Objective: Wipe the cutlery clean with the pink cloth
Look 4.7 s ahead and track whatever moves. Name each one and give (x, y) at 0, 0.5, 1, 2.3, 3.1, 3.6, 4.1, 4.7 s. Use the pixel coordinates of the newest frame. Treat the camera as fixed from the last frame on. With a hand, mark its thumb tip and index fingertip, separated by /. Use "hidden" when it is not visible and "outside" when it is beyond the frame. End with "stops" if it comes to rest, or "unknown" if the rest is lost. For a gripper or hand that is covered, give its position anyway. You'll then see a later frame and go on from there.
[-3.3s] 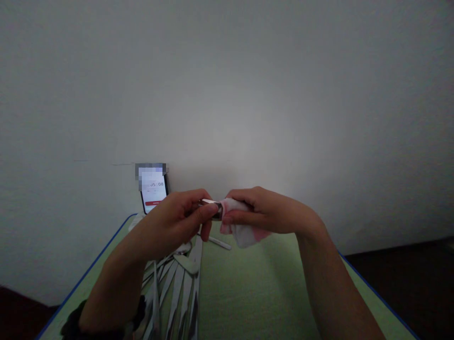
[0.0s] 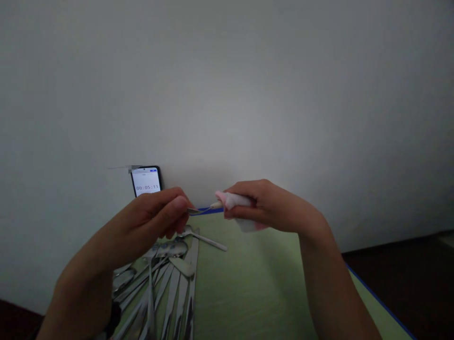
pink and white cloth: (240, 208) (236, 216) (231, 204) (221, 208) (225, 224) (233, 229) (241, 219) (230, 228)
small white-handled fork: (211, 206) (209, 215) (199, 200) (192, 204) hidden hidden (210, 216) (207, 218)
left hand: (191, 199)/(185, 225) (199, 216)/(207, 218) (188, 197)/(194, 200) (191, 193)/(196, 203) (209, 199)/(213, 202) (213, 207)/(219, 206) (195, 218)/(196, 226) (202, 221)/(200, 239)
right hand: (225, 212)/(222, 207) (217, 232)/(214, 215) (234, 192)/(220, 177) (226, 206)/(206, 191) (215, 218)/(227, 225) (219, 221)/(227, 230) (233, 222)/(239, 222) (218, 223)/(228, 228)

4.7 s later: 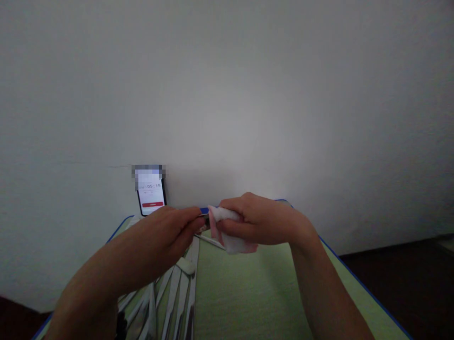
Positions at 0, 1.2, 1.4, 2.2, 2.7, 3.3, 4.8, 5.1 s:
pink and white cloth: (230, 230) (229, 209) (227, 211) (220, 234) (224, 233) (245, 216) (250, 230) (250, 229)
small white-handled fork: (208, 220) (199, 199) (196, 206) hidden hidden (191, 214) (211, 225) (214, 223)
left hand: (203, 223)/(201, 240) (173, 196)/(171, 211) (181, 202)/(175, 216) (206, 211)/(188, 232) (207, 221)/(202, 227) (184, 206)/(173, 228) (207, 220)/(197, 237) (208, 219)/(197, 236)
right hand: (219, 225)/(228, 230) (224, 215)/(223, 208) (223, 221)/(220, 209) (202, 227)/(215, 232) (207, 231)/(217, 230) (232, 217)/(230, 214) (236, 235)/(239, 232) (232, 234)/(240, 233)

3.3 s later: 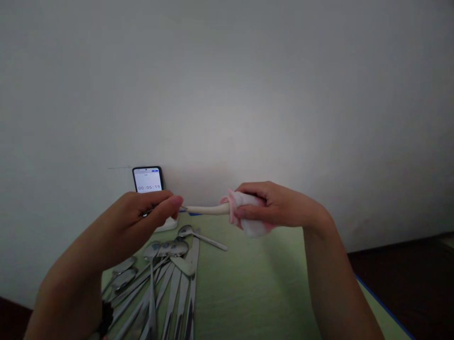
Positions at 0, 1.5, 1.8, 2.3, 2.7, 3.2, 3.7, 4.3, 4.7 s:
pink and white cloth: (247, 212) (253, 226) (252, 225) (242, 237) (248, 226) (249, 222) (234, 208) (231, 220) (230, 226)
small white-handled fork: (190, 210) (211, 222) (214, 220) (214, 219) (214, 218) (215, 211) (210, 199) (205, 198) (213, 206)
left hand: (182, 201)/(171, 225) (207, 216)/(196, 234) (208, 215)/(197, 233) (221, 221)/(212, 241) (210, 214)/(201, 231) (203, 208)/(204, 217) (201, 199)/(198, 212) (204, 197)/(201, 212) (208, 200)/(205, 214)
right hand: (232, 212)/(231, 210) (238, 231)/(240, 228) (233, 231)/(242, 229) (216, 242)/(225, 240) (225, 234)/(234, 228) (223, 226)/(237, 224) (219, 220)/(216, 189) unknown

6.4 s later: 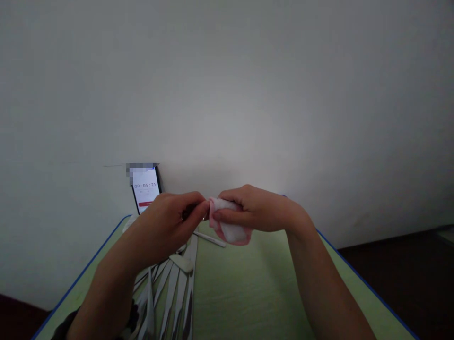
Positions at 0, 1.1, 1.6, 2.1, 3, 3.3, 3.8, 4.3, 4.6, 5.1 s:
pink and white cloth: (229, 221) (246, 229) (232, 225) (227, 223) (233, 219) (235, 218) (241, 220) (241, 218) (241, 218) (236, 210)
small white-handled fork: (206, 215) (213, 213) (208, 211) (202, 209) (205, 206) (209, 205) (211, 209) (212, 207) (212, 207) (211, 197)
left hand: (211, 206)/(202, 221) (202, 206)/(192, 222) (208, 206)/(202, 215) (197, 201)/(182, 231) (185, 191)/(165, 216) (198, 203)/(193, 207) (178, 199)/(185, 198) (178, 201)/(189, 198) (178, 200)/(190, 195) (179, 195)/(190, 183)
right hand: (214, 214)/(225, 220) (226, 220)/(231, 230) (213, 209)/(211, 223) (209, 219)/(217, 223) (215, 220)/(221, 220) (216, 217)/(221, 217) (222, 221)/(224, 219) (222, 218)/(225, 217) (221, 218)/(224, 217) (219, 211)/(223, 210)

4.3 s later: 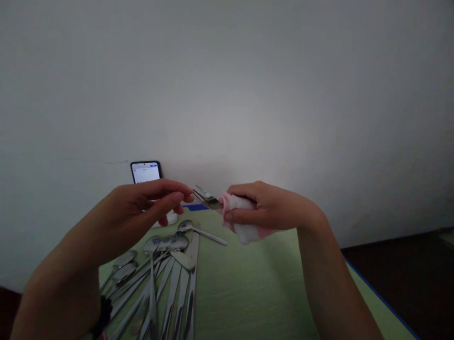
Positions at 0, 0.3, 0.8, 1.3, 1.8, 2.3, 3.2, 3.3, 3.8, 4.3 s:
pink and white cloth: (245, 216) (245, 216) (240, 209) (239, 209) (239, 209) (239, 209) (237, 209) (238, 208) (239, 218) (238, 226)
small white-handled fork: (216, 205) (216, 205) (215, 195) (214, 196) (213, 195) (213, 196) (212, 198) (213, 198) (208, 207) (205, 221)
left hand: (182, 198)/(193, 195) (182, 198)/(194, 193) (183, 192)/(194, 181) (177, 183)/(188, 177) (181, 177)/(189, 173) (179, 177)/(191, 177) (181, 182)/(191, 183) (180, 181)/(190, 182) (172, 186)/(177, 192) (164, 205)/(166, 206)
right hand: (226, 216)/(228, 215) (225, 216)/(228, 215) (223, 209)/(227, 208) (221, 210)/(226, 208) (221, 209)/(225, 207) (221, 209)/(224, 208) (220, 208)/(226, 207) (221, 208)/(225, 207) (220, 223)/(222, 217) (219, 236)/(217, 224)

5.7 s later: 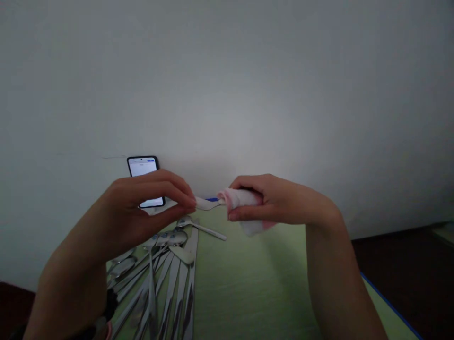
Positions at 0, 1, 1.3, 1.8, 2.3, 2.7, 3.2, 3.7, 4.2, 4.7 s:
pink and white cloth: (246, 208) (240, 200) (250, 205) (257, 205) (245, 203) (233, 202) (237, 199) stops
small white-handled fork: (215, 204) (224, 211) (226, 212) (238, 209) (234, 213) (231, 213) (233, 214) (233, 210) (237, 225) (235, 220)
left hand: (189, 209)/(193, 209) (226, 214)/(212, 228) (225, 209)/(209, 223) (240, 217)/(235, 232) (239, 218)/(236, 233) (235, 219)/(233, 230) (237, 219)/(236, 230) (236, 215)/(235, 229) (240, 220)/(238, 231) (239, 220)/(240, 225)
right hand: (229, 216)/(230, 204) (237, 213)/(235, 199) (252, 188)/(246, 196) (262, 193)/(253, 193) (248, 193)/(240, 190) (237, 196)/(233, 199) (237, 195)/(235, 201) (241, 193)/(235, 201) (237, 200)/(234, 206) (247, 196)/(237, 207)

